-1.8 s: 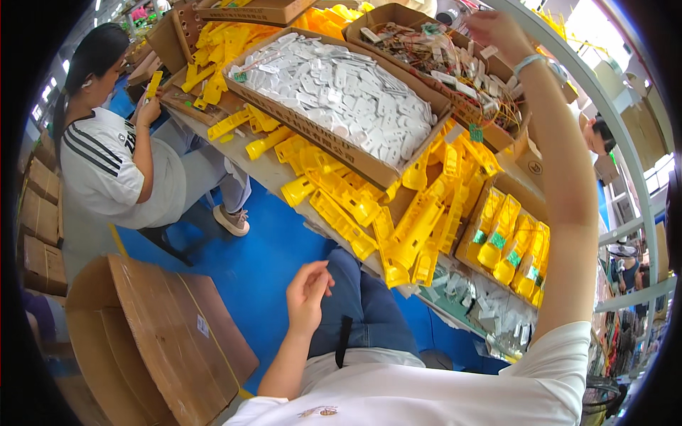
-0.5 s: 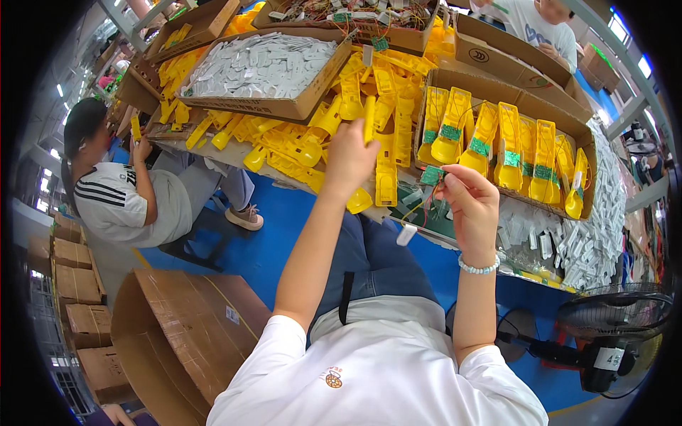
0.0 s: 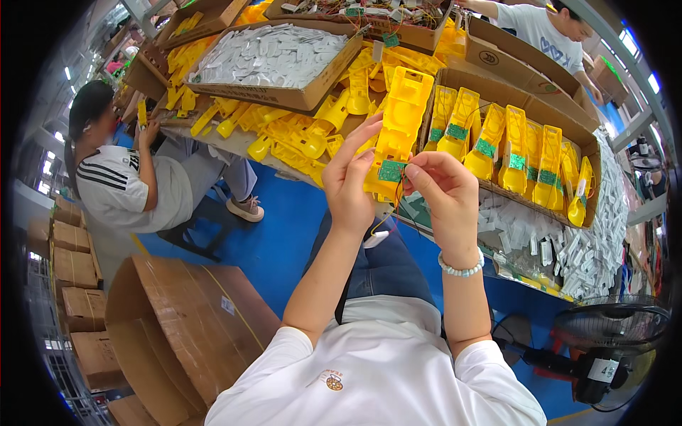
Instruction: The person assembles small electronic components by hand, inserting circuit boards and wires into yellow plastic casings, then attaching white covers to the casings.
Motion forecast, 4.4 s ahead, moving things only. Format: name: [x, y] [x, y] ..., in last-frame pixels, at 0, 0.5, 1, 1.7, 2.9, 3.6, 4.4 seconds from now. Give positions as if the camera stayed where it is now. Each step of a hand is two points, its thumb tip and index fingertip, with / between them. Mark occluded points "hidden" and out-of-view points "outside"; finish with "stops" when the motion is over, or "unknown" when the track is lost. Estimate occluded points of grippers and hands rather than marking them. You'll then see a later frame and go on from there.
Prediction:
yellow plastic casing: [399, 132] [399, 136] [390, 151] [389, 152] [388, 157] [386, 168] [394, 173]
green circuit board with wires: [392, 170] [389, 173] [380, 187] [383, 195] [383, 193] [382, 210] [407, 211]
left hand: [371, 156]/[377, 124] [374, 162]/[380, 137] [364, 177]/[364, 153] [364, 187]/[365, 160] [363, 181]/[364, 154] [364, 199]/[355, 167] [400, 205]/[379, 150]
right hand: [409, 172]/[409, 165] [404, 176]/[408, 169] [394, 189]/[396, 158] [398, 196]/[399, 166] [398, 194]/[403, 155] [383, 238]/[390, 183] [463, 162]/[465, 146]

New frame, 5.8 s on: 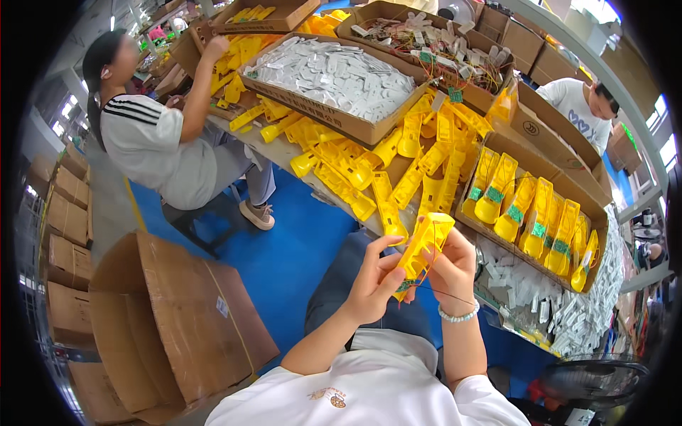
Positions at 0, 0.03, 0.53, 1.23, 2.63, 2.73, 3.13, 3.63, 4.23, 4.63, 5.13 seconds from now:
yellow plastic casing: [419, 255] [416, 250] [306, 205] [313, 189] [374, 215] [373, 215] [389, 223] [510, 212] hidden hidden hidden
green circuit board with wires: [406, 283] [405, 279] [315, 231] [329, 208] hidden hidden hidden hidden hidden hidden hidden
small white plastic cover: hidden hidden hidden [363, 187] [385, 235] [386, 235] [393, 245] [509, 227] hidden hidden hidden
green circuit board with wires: hidden hidden hidden hidden hidden hidden hidden hidden [431, 54] [497, 4] [468, 142]
left hand: [398, 263]/[397, 232] [397, 263]/[396, 231] [303, 225]/[318, 196] [298, 174]/[326, 162] [360, 199]/[380, 194] [358, 201]/[381, 192] [380, 215]/[392, 204] [432, 220]/[437, 204] [364, 263]/[369, 252] [347, 228]/[352, 217] [418, 164]/[421, 136]
right hand: [427, 250]/[418, 223] [422, 244]/[416, 215] [378, 82]/[380, 74] [367, 197]/[362, 183] [391, 233]/[388, 232] [393, 235]/[389, 233] [401, 245]/[401, 245] [507, 229]/[515, 220] [444, 48]/[448, 43] [498, 8]/[499, 4] [488, 143]/[489, 130]

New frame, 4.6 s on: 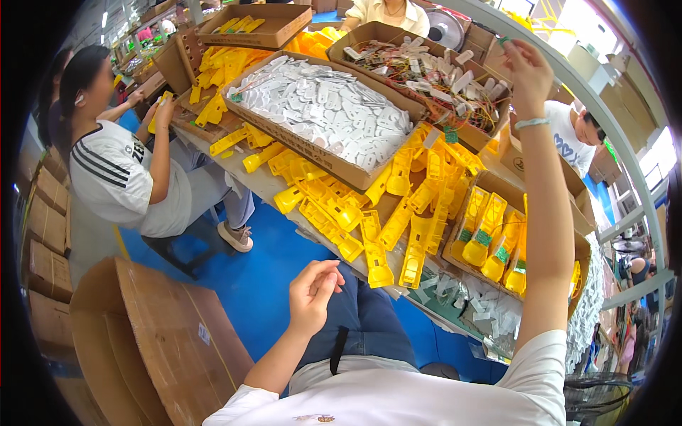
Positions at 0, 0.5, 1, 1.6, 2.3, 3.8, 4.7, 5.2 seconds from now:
yellow plastic casing: [374, 249] [374, 249] [374, 249] [372, 247] [382, 241] [402, 248] [411, 261] [413, 264]
green circuit board with wires: [505, 44] [474, 216] [403, 298] [404, 300] [396, 290] [391, 269] [400, 286] [401, 289]
left hand: [336, 277]/[341, 266] [420, 233]/[425, 204] [393, 301]/[399, 288] [374, 267]/[361, 254] [371, 264]/[372, 253] [373, 281]/[375, 264] [394, 281]/[402, 255] [394, 282]/[402, 256]
right hand: [505, 47]/[505, 42] [493, 217]/[495, 203] [413, 303]/[416, 296] [419, 303]/[417, 297] [411, 287]/[406, 281] [411, 268]/[405, 263] [415, 283]/[415, 277] [418, 288]/[420, 278]

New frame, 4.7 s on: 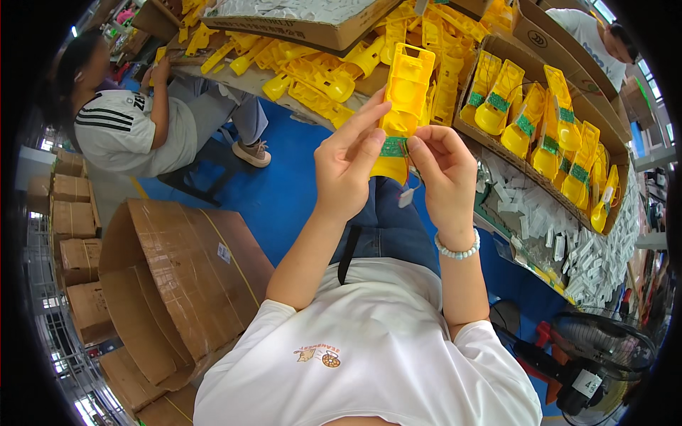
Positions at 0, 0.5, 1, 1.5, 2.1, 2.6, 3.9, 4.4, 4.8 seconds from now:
yellow plastic casing: [402, 112] [403, 114] [405, 116] [412, 119] [404, 115] [381, 94] [402, 158] [377, 164] [332, 155]
green circuit board with wires: [394, 147] [396, 150] [398, 153] [405, 155] [401, 147] [389, 120] [397, 194] [369, 197] [336, 191]
left hand: [381, 134]/[388, 104] [381, 135]/[388, 106] [382, 139]/[389, 108] [389, 142]/[395, 112] [382, 127]/[384, 95] [371, 104]/[358, 65] [385, 156]/[392, 126] [362, 168]/[358, 147] [314, 162]/[331, 136]
right hand: [413, 143]/[413, 137] [417, 147]/[418, 137] [419, 150]/[419, 143] [423, 150]/[426, 142] [427, 148]/[424, 142] [446, 167]/[438, 162] [400, 120]/[392, 108] [385, 157]/[376, 144] [328, 139]/[327, 112]

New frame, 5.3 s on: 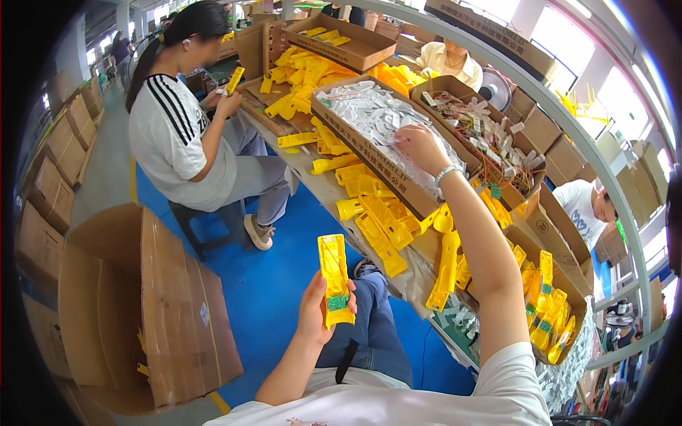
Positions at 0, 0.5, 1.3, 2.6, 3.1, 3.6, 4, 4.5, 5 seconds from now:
yellow plastic casing: [336, 280] [351, 233] [405, 293] [416, 270] [429, 302] [564, 316] [549, 312] stops
green circuit board with wires: [338, 302] [357, 255] [405, 301] hidden hidden hidden [547, 321] stops
small white plastic cover: hidden [437, 187] [425, 328] [419, 293] [433, 315] [564, 320] hidden hidden hidden
green circuit board with wires: hidden hidden hidden hidden hidden hidden hidden [547, 135] [488, 281]
left hand: [317, 278]/[336, 269] [332, 224]/[362, 225] [404, 286]/[420, 280] [409, 261]/[416, 246] [426, 294]/[432, 283] [436, 312]/[444, 303] [406, 320]/[416, 318] [386, 318]/[394, 311] [428, 287]/[439, 264]
right hand: [401, 144]/[398, 135] [440, 188]/[433, 181] [433, 330]/[439, 316] [425, 291]/[427, 284] [433, 320]/[441, 310] [560, 314]/[568, 316] [551, 244]/[559, 227] [553, 145]/[552, 138] [497, 269]/[485, 262]

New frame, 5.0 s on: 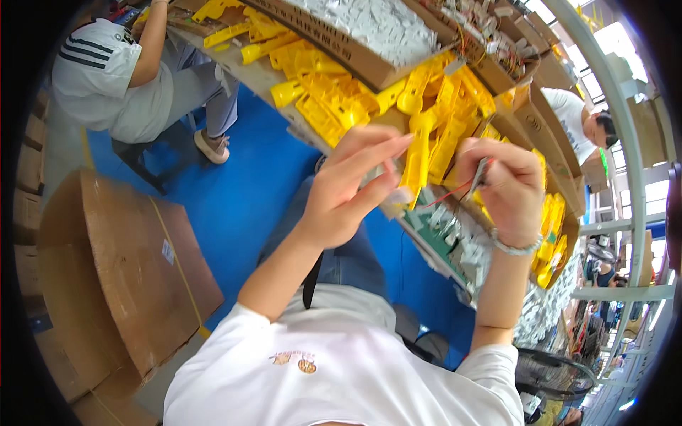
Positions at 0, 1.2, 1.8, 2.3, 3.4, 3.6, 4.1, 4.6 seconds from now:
yellow plastic casing: [418, 155] [418, 155] [401, 154] [400, 197] [419, 174] [414, 178] [406, 180] [402, 184]
green circuit board with wires: [478, 176] [438, 209] [443, 215] [415, 222] [391, 209] [393, 213] [387, 215] [388, 219]
left hand: [391, 180]/[405, 146] [428, 181]/[420, 155] [383, 157]/[387, 144] [397, 176]/[404, 154] [396, 187]/[395, 156] [392, 197]/[394, 160] [379, 203]/[383, 169] [375, 205]/[379, 173]
right hand: [492, 160]/[473, 148] [447, 217]/[448, 211] [456, 220]/[456, 216] [432, 213]/[436, 207] [408, 209]/[409, 206] [408, 210]/[408, 209] [403, 212]/[405, 212] [406, 212]/[406, 206]

